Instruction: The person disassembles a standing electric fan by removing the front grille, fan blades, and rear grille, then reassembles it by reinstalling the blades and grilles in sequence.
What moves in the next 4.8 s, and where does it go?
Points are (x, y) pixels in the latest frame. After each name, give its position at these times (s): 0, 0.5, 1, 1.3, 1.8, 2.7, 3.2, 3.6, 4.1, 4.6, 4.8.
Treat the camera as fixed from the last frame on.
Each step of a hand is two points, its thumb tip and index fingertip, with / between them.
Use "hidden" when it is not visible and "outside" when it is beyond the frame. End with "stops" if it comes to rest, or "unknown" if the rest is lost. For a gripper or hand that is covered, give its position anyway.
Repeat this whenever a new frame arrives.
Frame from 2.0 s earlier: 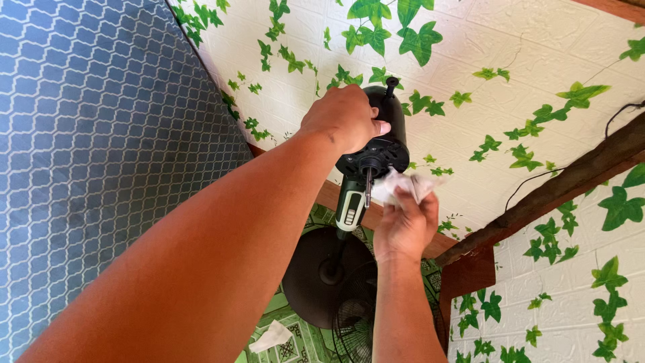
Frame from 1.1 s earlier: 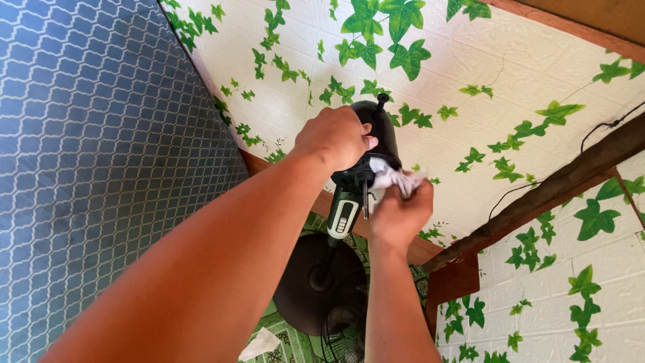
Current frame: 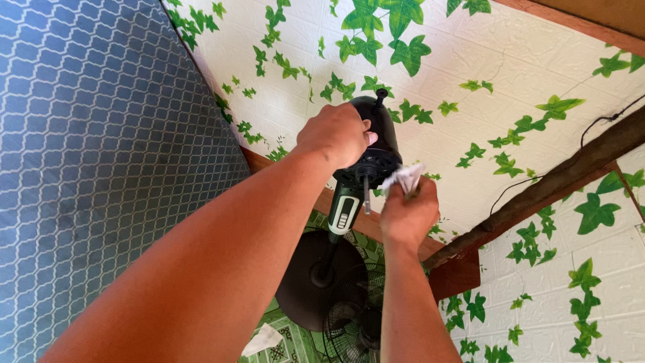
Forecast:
crumpled white wet wipe: (404, 178) (388, 198) (351, 180) (371, 195) (389, 206) (392, 266) (371, 301) (363, 304) (354, 316) (326, 324) (308, 319)
left hand: (375, 135)/(364, 133) (381, 137)/(368, 134) (381, 136)/(369, 130) (377, 134)/(364, 138) (377, 134)/(370, 120) (337, 252)/(301, 222) (378, 306)/(378, 290) (359, 292)/(354, 285) (353, 302)/(351, 294) (318, 298)/(318, 293) (300, 297)/(293, 290)
right hand: (396, 190)/(403, 185) (379, 207)/(387, 199) (328, 175)/(336, 166) (367, 189)/(373, 188) (374, 208)/(376, 200) (405, 261)/(398, 253) (387, 286)/(368, 275) (397, 309)/(390, 292) (391, 321)/(395, 314) (401, 331)/(403, 323) (402, 333)/(404, 325)

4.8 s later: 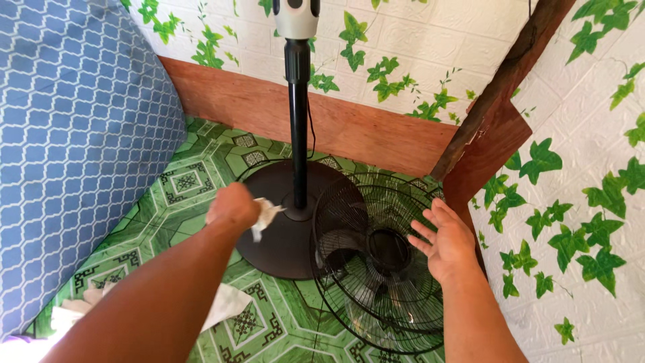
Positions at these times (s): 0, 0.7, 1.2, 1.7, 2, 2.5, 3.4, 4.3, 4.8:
crumpled white wet wipe: (265, 216) (249, 248) stops
front fan grille with solid black hub: (387, 252) (387, 252) (387, 252) (387, 252) (387, 252) (389, 245) (399, 219) (435, 155) (437, 107)
left hand: (256, 206)/(243, 203) (319, 181)/(286, 133) (347, 202)/(320, 157) (359, 209)/(335, 166) (358, 218)/(336, 178) (324, 229)/(306, 205) (335, 177)/(331, 164) (313, 145)/(316, 102) (275, 146)/(280, 92)
right hand: (436, 204)/(434, 201) (438, 209)/(437, 206) (436, 217)/(439, 211) (435, 223)/(437, 216) (432, 230)/(437, 225) (429, 250)/(442, 244) (407, 251)/(421, 242) (401, 196)/(444, 170) (381, 131)/(460, 92)

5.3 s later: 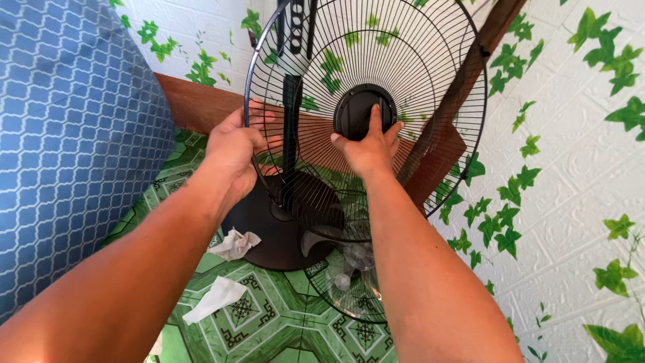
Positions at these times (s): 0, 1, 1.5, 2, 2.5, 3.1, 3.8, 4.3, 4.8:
front fan grille with solid black hub: (366, 114) (356, 86) (393, 97) (356, 140) (312, 159) (279, 171) (217, 174) (176, 177) (182, 161)
left hand: (263, 141)/(269, 108) (247, 40)/(243, 12) (358, 133)/(364, 76) (310, 139)/(330, 85) (271, 147)/(281, 108) (248, 136)/(264, 102) (175, 110)/(193, 89) (95, 104)/(106, 83) (100, 153)/(68, 138)
right hand: (333, 137)/(379, 105) (388, 52)/(393, 58) outside/(418, 7) (416, 52)/(406, 66) (390, 178)/(392, 180) (376, 202)/(378, 201) (352, 186)/(355, 183) (341, 187)/(343, 182) (335, 185)/(337, 180)

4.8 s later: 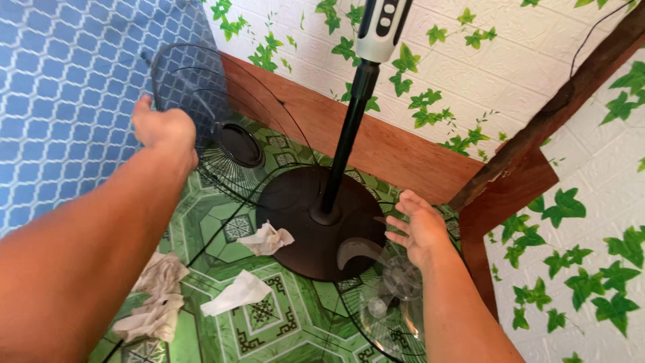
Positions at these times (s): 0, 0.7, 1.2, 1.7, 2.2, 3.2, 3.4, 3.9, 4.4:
front fan grille with solid black hub: (236, 141) (246, 191) (255, 200) (248, 207) stops
clear plastic fan blade: (402, 277) (402, 277) (402, 277) (402, 277) (406, 277) (393, 233) (374, 216) (275, 197) (223, 173)
left hand: (170, 120)/(143, 99) (212, 206)/(182, 205) (246, 233)/(214, 250) (331, 263)/(307, 266) (355, 300)/(331, 283) (369, 247)/(367, 239) (348, 237)/(349, 226) (233, 220)/(241, 209) (205, 203)/(199, 194)
right hand: (404, 197)/(404, 192) (407, 207)/(412, 199) (411, 229)/(420, 225) (412, 275)/(423, 278) (384, 294)/(405, 292) (372, 263)/(391, 240) (362, 249)/(371, 231) (389, 212)/(402, 205) (394, 217)/(411, 209)

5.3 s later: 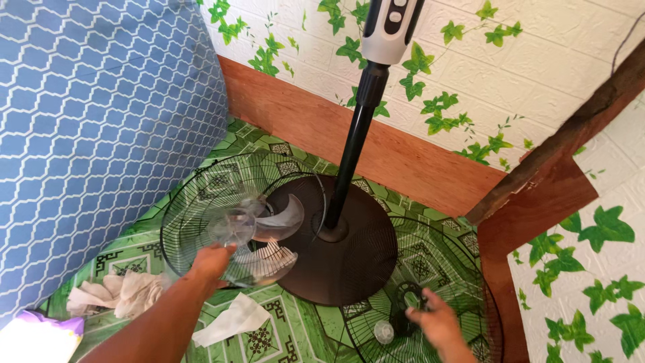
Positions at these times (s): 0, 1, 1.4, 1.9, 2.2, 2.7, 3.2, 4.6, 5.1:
small translucent blade cap: (383, 331) (376, 320) (341, 242) (300, 227) (255, 234) (285, 303) (267, 243) (203, 262) (203, 262)
black plastic lock nut: (401, 325) (393, 327) (361, 259) (316, 243) (270, 248) (282, 332) hidden (236, 238) (236, 238)
left hand: (235, 245)/(224, 246) (350, 280)/(335, 257) (360, 251)/(340, 236) (319, 236)/(313, 222) (273, 242)/(265, 239) (297, 322)/(288, 326) (280, 252)/(269, 235) (334, 238)/(319, 197) (363, 285)/(335, 253)
right hand: (407, 309)/(424, 289) (375, 337)/(383, 322) (347, 265)/(353, 245) (338, 263)/(354, 223) (370, 271)/(384, 242) (398, 296)/(408, 281) (408, 299)/(417, 289) (425, 277)/(446, 260) (438, 282)/(459, 264)

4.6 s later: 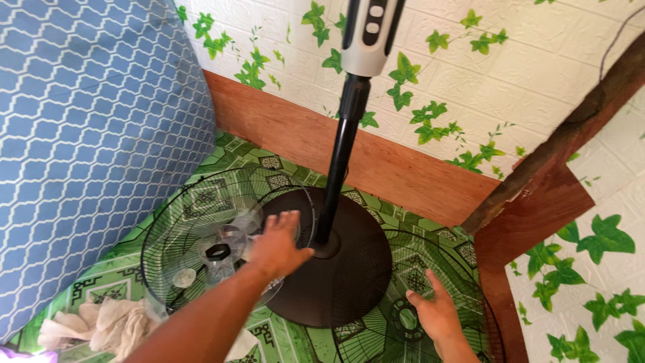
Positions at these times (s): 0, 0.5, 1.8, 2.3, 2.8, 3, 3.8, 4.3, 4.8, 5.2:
rear fan grille with open hub: (407, 318) (407, 318) (379, 185) (364, 80) outside outside hidden outside outside outside
left hand: (309, 253)/(293, 210) (344, 301)/(315, 266) (144, 35)/(175, 6) outside unknown
right hand: (408, 291)/(431, 270) (422, 296)/(445, 275) (421, 171)/(487, 103) (396, 73)/outside unknown

